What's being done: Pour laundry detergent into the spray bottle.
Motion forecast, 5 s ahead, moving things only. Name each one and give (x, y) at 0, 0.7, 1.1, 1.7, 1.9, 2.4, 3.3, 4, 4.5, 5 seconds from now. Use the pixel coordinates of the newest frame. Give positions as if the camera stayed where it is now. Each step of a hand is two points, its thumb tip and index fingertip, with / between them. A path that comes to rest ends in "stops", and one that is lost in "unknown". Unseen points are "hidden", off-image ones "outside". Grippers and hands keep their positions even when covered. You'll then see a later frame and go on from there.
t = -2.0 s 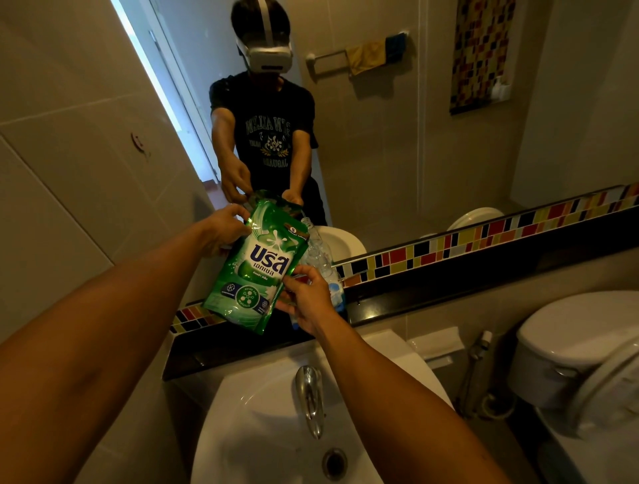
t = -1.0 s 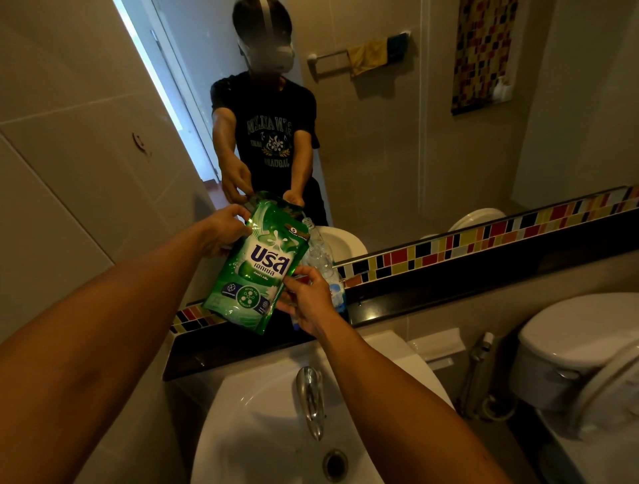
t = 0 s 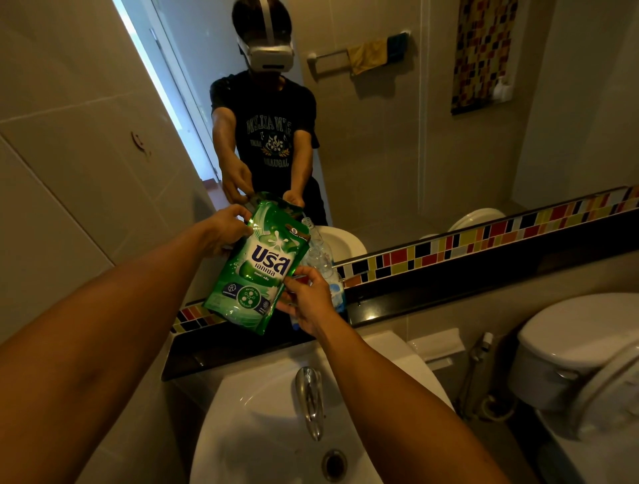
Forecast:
green detergent refill pouch: (260, 267) (258, 267) (257, 267) (258, 268) (258, 267) (258, 267) (271, 279) (235, 298) (182, 313) (176, 314)
left hand: (251, 230)/(253, 223) (250, 231)/(252, 223) (250, 230)/(252, 224) (249, 230)/(252, 223) (250, 230)/(253, 223) (249, 230)/(252, 223) (249, 257)/(249, 251) (203, 297)/(203, 295) (151, 319)/(148, 315) (146, 318)/(148, 314)
right hand: (282, 280)/(287, 274) (281, 280)/(286, 273) (281, 280)/(286, 273) (282, 281)/(287, 274) (282, 281)/(287, 273) (282, 282)/(287, 274) (295, 287)/(296, 289) (269, 289)/(268, 290) (217, 304)/(212, 305) (209, 308)/(202, 306)

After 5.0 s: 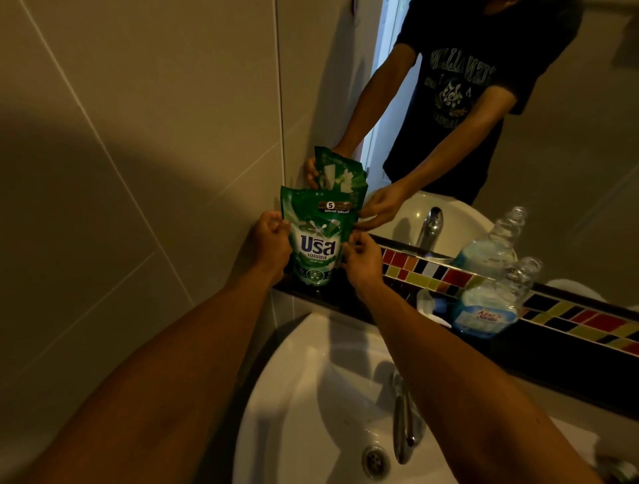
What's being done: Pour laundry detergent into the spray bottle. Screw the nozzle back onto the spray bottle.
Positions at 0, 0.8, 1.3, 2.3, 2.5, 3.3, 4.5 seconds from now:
clear spray bottle with blue label: (491, 303) (491, 303) (491, 303) (489, 304) (494, 307) (555, 359) (577, 364)
white and blue trigger spray nozzle: (430, 305) (430, 305) (430, 305) (431, 303) (431, 303) (433, 215) (509, 150)
left hand: (287, 223)/(289, 220) (303, 266)/(293, 259) (412, 324)/(388, 293) (443, 316)/(422, 306) (438, 313)/(420, 308) (446, 230)/(421, 212) (514, 175)/(494, 149)
right hand: (346, 247)/(342, 241) (364, 269)/(365, 261) (486, 341)/(497, 328) (509, 296)/(512, 277) (513, 301)/(517, 279) (572, 343)/(588, 322) (588, 345)/(595, 305)

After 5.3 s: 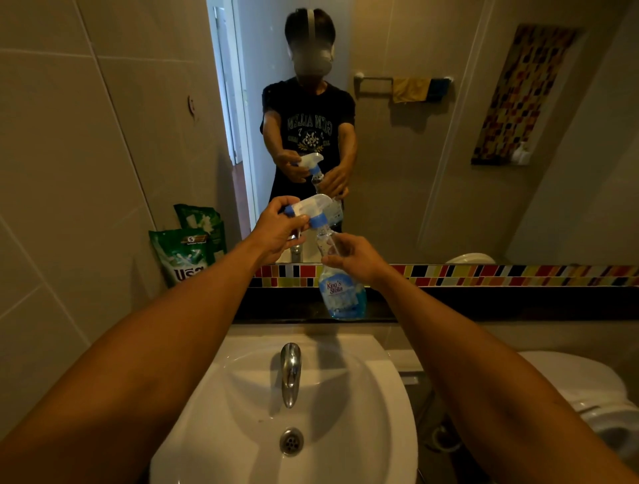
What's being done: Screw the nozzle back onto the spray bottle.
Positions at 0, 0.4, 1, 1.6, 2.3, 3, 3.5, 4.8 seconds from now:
clear spray bottle with blue label: (340, 282) (338, 282) (332, 277) (335, 271) stops
white and blue trigger spray nozzle: (313, 208) (319, 207) (314, 198) (315, 191) (312, 195) (311, 196) (312, 196) (309, 191)
left hand: (307, 221)/(303, 203) (314, 220)/(309, 201) (328, 214)/(301, 192) (319, 210)/(303, 183) (324, 208)/(302, 187) (321, 208)/(303, 187) (319, 210)/(304, 186) (321, 205)/(303, 182)
right hand: (320, 261)/(322, 248) (323, 261)/(333, 243) (321, 252)/(329, 234) (322, 244)/(330, 227) (323, 246)/(329, 227) (320, 246)/(325, 227) stops

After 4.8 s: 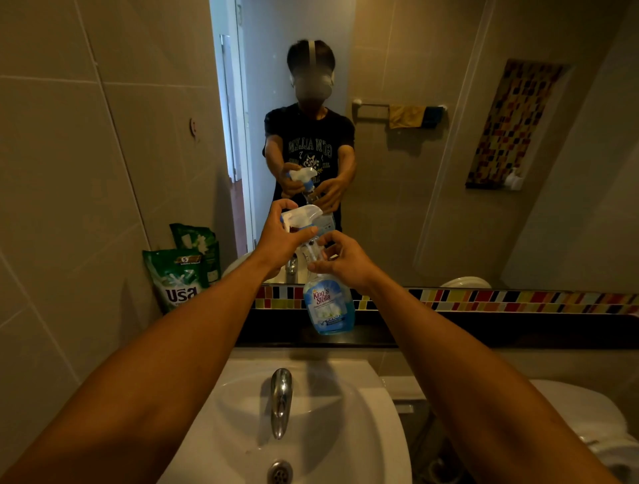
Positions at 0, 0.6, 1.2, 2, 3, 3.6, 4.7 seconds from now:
clear spray bottle with blue label: (326, 295) (323, 297) (321, 297) (319, 298) (315, 304) (322, 297) (331, 304)
white and blue trigger spray nozzle: (304, 217) (301, 219) (300, 219) (297, 220) (295, 226) (318, 237) (334, 260)
left hand: (315, 230)/(298, 207) (306, 232)/(294, 208) (307, 232)/(293, 208) (308, 231)/(292, 207) (304, 237)/(291, 215) (288, 240)/(291, 240) (318, 296)/(325, 297)
right hand: (311, 268)/(318, 247) (308, 268)/(315, 249) (308, 268)/(313, 249) (303, 269)/(309, 249) (305, 276)/(305, 256) (315, 278)/(320, 260) (331, 289)/(334, 273)

